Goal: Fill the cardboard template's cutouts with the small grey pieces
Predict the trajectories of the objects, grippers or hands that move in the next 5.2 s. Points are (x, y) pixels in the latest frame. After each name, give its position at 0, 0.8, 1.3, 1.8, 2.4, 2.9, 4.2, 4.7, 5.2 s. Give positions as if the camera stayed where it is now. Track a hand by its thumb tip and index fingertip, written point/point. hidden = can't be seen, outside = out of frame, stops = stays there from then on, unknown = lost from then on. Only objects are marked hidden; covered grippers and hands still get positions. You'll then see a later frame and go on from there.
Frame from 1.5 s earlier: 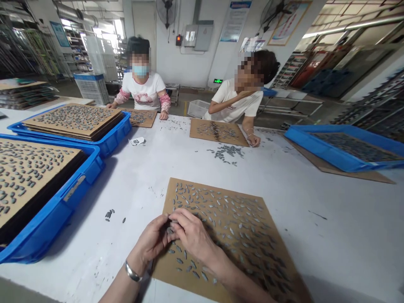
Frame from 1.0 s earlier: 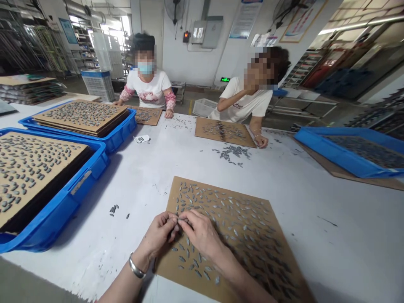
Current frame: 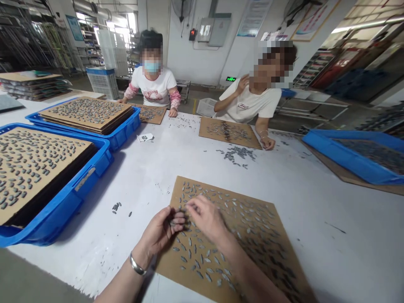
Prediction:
handful of small grey pieces: (170, 222) (165, 217) (166, 217) (162, 215) (155, 214) (156, 210) hidden hidden hidden
left hand: (172, 207)/(178, 212) (165, 203)/(167, 207) (161, 199)/(171, 202) (154, 195)/(165, 196) (153, 197)/(161, 198) (151, 197)/(155, 197) unknown
right hand: (189, 205)/(186, 208) (192, 196)/(191, 199) (182, 208)/(177, 209) (186, 224)/(181, 227) (181, 256)/(178, 261) (223, 188)/(222, 189) (218, 154)/(222, 154) (165, 185)/(169, 192) (170, 219)/(166, 221)

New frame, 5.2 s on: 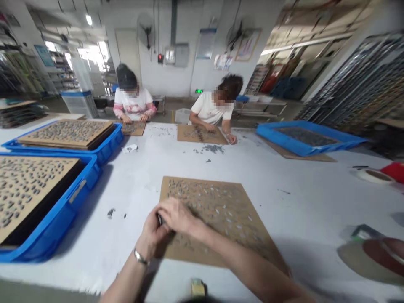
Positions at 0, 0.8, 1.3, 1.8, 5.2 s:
handful of small grey pieces: hidden (135, 265) (136, 270) (151, 256) hidden
right hand: (160, 213)/(157, 216) (187, 244)/(182, 246) (169, 232)/(167, 236) (165, 255)/(158, 256) unknown

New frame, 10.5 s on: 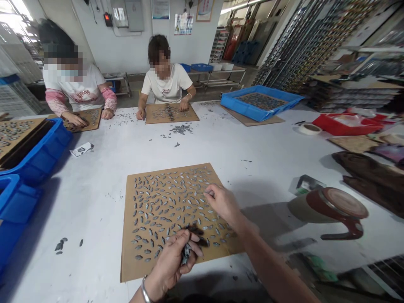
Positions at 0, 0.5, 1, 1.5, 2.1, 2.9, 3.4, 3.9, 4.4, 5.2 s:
handful of small grey pieces: (186, 253) (187, 253) (188, 252) (188, 248) (197, 267) (194, 270) (192, 267) (194, 268) (193, 264) (185, 248)
left hand: (188, 229)/(196, 240) (185, 228)/(193, 231) (188, 229)/(191, 238) (188, 231)/(188, 241) (202, 248)/(206, 252) (203, 252)/(201, 258) (204, 252)/(202, 256) (203, 250)/(202, 257) (206, 256)/(203, 259) (199, 246)/(194, 248)
right hand: (207, 193)/(207, 195) (190, 250)/(182, 249) (196, 243)/(190, 246) (195, 234)/(190, 237) (199, 217)/(196, 217) (179, 214)/(175, 219) (178, 216)/(177, 221) (179, 209)/(177, 212) (182, 213)/(182, 221) (202, 239)/(199, 242)

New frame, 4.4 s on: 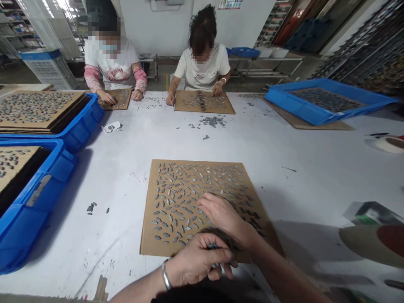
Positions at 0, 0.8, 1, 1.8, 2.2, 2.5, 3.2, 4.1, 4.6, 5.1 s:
handful of small grey pieces: (215, 257) (210, 239) (208, 239) (207, 237) (207, 241) (203, 232) (209, 248) hidden hidden (204, 234)
left hand: (235, 254)/(226, 255) (229, 242)/(217, 241) (229, 242)/(216, 242) (225, 238)/(216, 237) (220, 232)/(213, 230) (216, 227)/(207, 228) (220, 231)/(212, 236) unknown
right hand: (203, 204)/(202, 212) (228, 236)/(223, 237) (223, 214)/(218, 216) (205, 199)/(203, 202) (214, 199)/(211, 202) (219, 229)/(215, 232) (203, 200)/(202, 202) unknown

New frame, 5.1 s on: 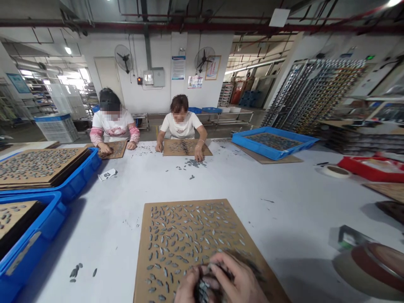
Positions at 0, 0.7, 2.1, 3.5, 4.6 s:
handful of small grey pieces: (203, 290) outside (204, 287) outside outside
left hand: (203, 264)/(209, 274) (216, 280)/(219, 295) (199, 266)/(202, 280) (212, 280)/(212, 287) (211, 280)/(211, 285)
right hand: (214, 264)/(212, 268) (215, 238)/(214, 240) (211, 270)/(207, 273) (191, 211)/(189, 212) (187, 215)/(186, 216)

